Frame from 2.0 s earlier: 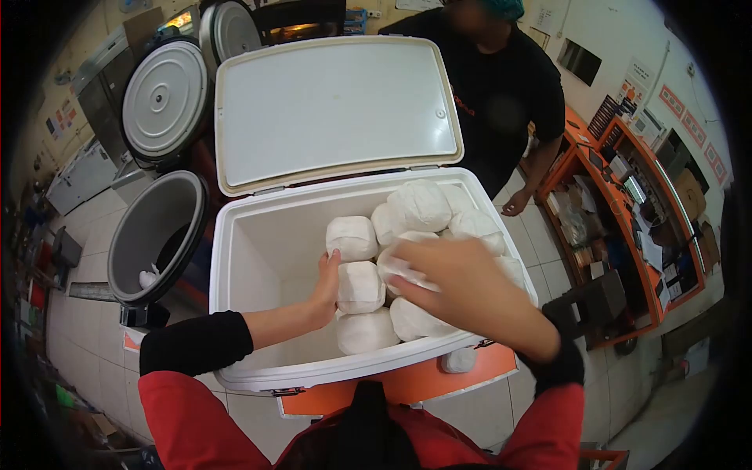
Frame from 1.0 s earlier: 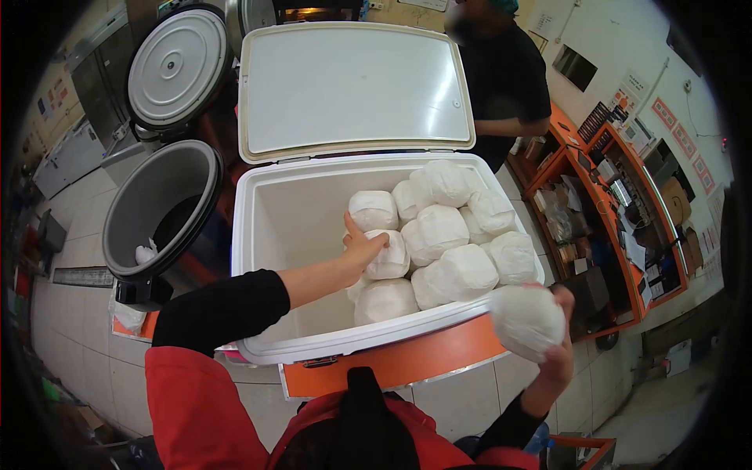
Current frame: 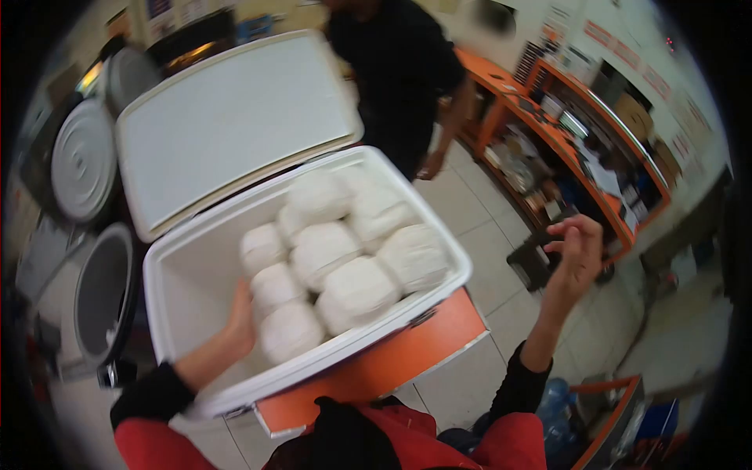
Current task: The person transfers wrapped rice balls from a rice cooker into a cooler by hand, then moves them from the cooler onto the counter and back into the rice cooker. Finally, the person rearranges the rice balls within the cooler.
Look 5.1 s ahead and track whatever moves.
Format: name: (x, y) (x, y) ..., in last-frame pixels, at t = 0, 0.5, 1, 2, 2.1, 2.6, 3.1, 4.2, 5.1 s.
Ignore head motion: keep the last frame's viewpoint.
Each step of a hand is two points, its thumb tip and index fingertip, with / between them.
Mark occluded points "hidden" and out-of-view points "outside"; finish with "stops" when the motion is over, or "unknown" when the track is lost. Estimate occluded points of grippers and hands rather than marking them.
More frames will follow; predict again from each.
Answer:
white wrapped rice ball: hidden (434, 274) (328, 169) (262, 236) (261, 235) (258, 239) stops
white wrapped rice ball: hidden (404, 205) (404, 205) (404, 205) (404, 205) (401, 208) (284, 222) (268, 282) (269, 277)
white wrapped rice ball: hidden (394, 187) (394, 187) (394, 187) (394, 187) (394, 187) hidden (391, 189) (390, 148)
left hand: (248, 279)/(271, 280) (262, 284)/(294, 289) (213, 242)/(236, 241) (252, 231)/(263, 236) (248, 231)/(260, 235) (249, 243)/(256, 248) (242, 235)/(246, 233) (265, 276)/(243, 264) (238, 278)/(257, 279)
right hand: (562, 226)/(560, 219) (424, 286)/(429, 267) (366, 202)/(333, 159) (427, 206)/(424, 197) (414, 215)/(414, 202) (403, 216)/(406, 195) (334, 241)/(257, 213) (405, 194)/(398, 176) (411, 162)/(358, 128)

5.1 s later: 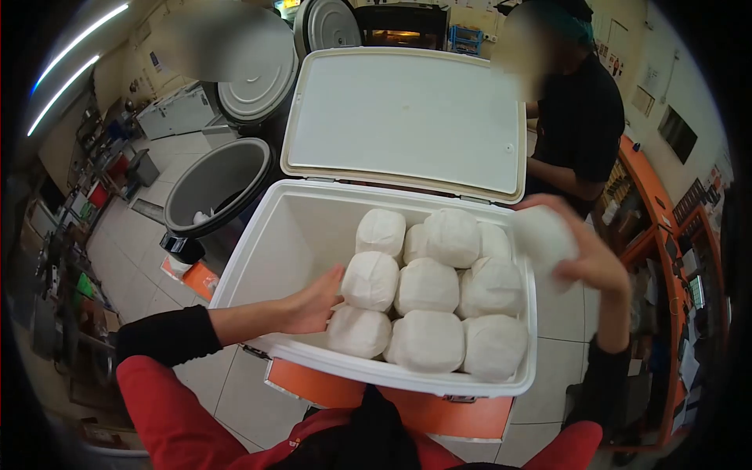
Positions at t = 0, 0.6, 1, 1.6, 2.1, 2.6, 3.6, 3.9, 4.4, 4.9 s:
blue and white cooler with hinged lid: (382, 270) (382, 270) (382, 270) (382, 270) (378, 269) (382, 283) (364, 253) (351, 270) stops
white wrapped rice ball: (544, 241) (347, 326) (355, 328) stops
white wrapped rice ball: (503, 281) (503, 281) (503, 281) (503, 281) (511, 266) hidden hidden hidden hidden hidden
left hand: (343, 263)/(358, 271) (337, 264)/(373, 280) (298, 252)/(309, 240) (248, 261)/(247, 237) (237, 281)/(234, 253) (242, 277)/(234, 251) (207, 321)/(219, 299) (147, 276)/(160, 275) (143, 210)/(147, 205) (136, 183)/(135, 177)
right hand: (554, 272)/(527, 207) (341, 352)/(329, 321) (570, 284)/(572, 250) (503, 274)/(507, 274) (510, 258)/(504, 262) (499, 257)/(496, 252) (341, 306)/(352, 300) (309, 300)/(321, 295) (300, 312)/(314, 308) (178, 200)/(181, 186)

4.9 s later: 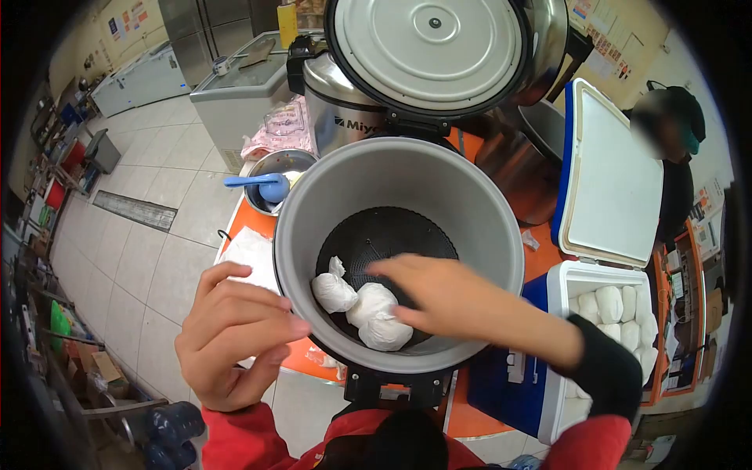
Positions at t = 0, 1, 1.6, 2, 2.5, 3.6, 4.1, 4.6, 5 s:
white wrapped rice ball: (385, 329) (617, 297) (633, 315) (577, 328) (634, 317) (607, 315) (559, 321) (525, 324) (525, 324)
white wrapped rice ball: (334, 290) (374, 301) (361, 294) (369, 291) (378, 272) (170, 340) (239, 389) (263, 396) (596, 368)
left hand: (294, 339)/(295, 329) (372, 301)/(385, 288) (367, 314)/(382, 290) (371, 310)/(390, 279) (387, 283)/(403, 251) (198, 386)/(211, 330) (262, 448)/(289, 372) (317, 465)/(326, 373) (634, 385)/(607, 320)
right hand: (399, 313)/(382, 271) (643, 310)/(631, 277) (648, 333)/(649, 300) (589, 342)/(586, 317) (665, 309)/(629, 283) (620, 307)/(605, 294) (516, 340)/(512, 334) (503, 354)/(501, 352) (637, 372)/(627, 338)

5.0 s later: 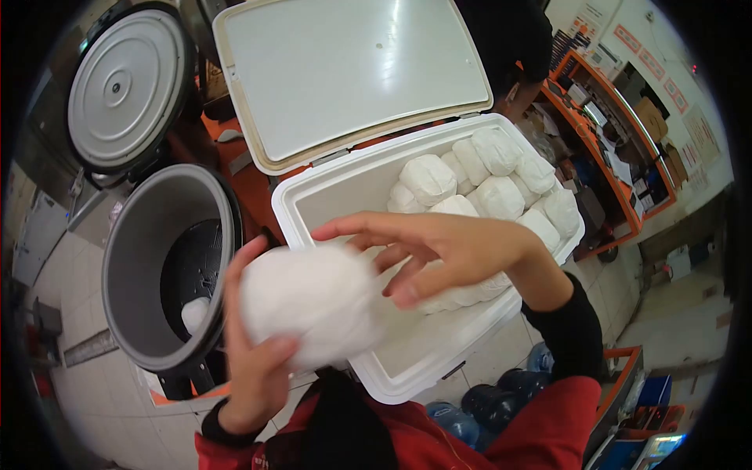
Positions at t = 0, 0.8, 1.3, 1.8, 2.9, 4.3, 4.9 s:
white wrapped rice ball: (311, 304) (379, 284) (384, 281) hidden hidden (386, 286) (386, 286)
white wrapped rice ball: (197, 315) (197, 315) (197, 315) (197, 315) (322, 248) (396, 318) (400, 313)
left hand: (298, 338)/(250, 242) (244, 415)/(198, 415) (229, 424)/(196, 439) (209, 418)/(193, 419) (166, 395)/(165, 387) (166, 395)/(154, 382) (228, 413)/(213, 407)
right hand: (375, 290)/(335, 239) (376, 286)/(365, 274) (388, 298)/(361, 291) (226, 223)/(234, 214) (300, 266)/(291, 196) (382, 311)/(381, 308) (535, 332)/(526, 331)

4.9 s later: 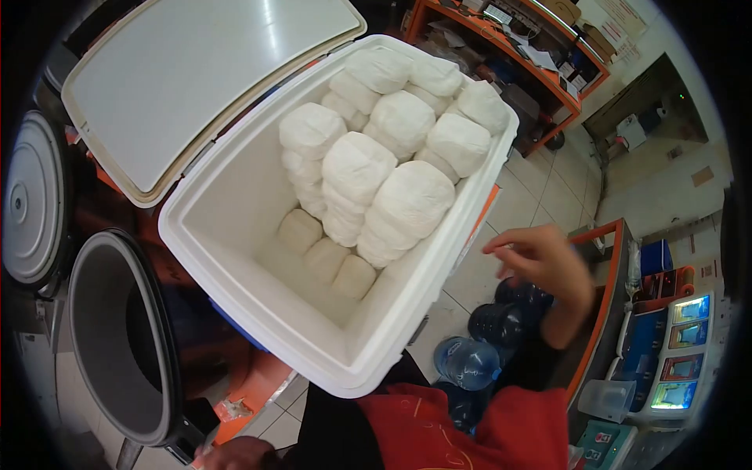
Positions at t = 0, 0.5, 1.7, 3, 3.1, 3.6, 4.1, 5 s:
blue and white cooler with hinged lid: (323, 206) (323, 206) (323, 206) (323, 206) (323, 206) (323, 206) (323, 206) (331, 159)
white wrapped rice ball: hidden (429, 262) (549, 221) (285, 225) (287, 224) (302, 236) stops
white wrapped rice ball: hidden (404, 286) (416, 352) (294, 428) (286, 430) (329, 310) (331, 260) (361, 274)
left hand: (232, 456)/(217, 457) (415, 302)/(397, 300) (421, 376)/(410, 340) (304, 451)/(266, 426) (298, 457)/(253, 428) (330, 353)/(313, 293) (339, 253)/(320, 247) (129, 134)/(100, 151)
right hand: (501, 252)/(489, 253) (428, 269)/(432, 242) (563, 253)/(536, 176) (312, 239)/(293, 243) (318, 235)/(294, 242) (289, 201)/(264, 221) (556, 143)/(557, 111) (488, 205)/(489, 201)

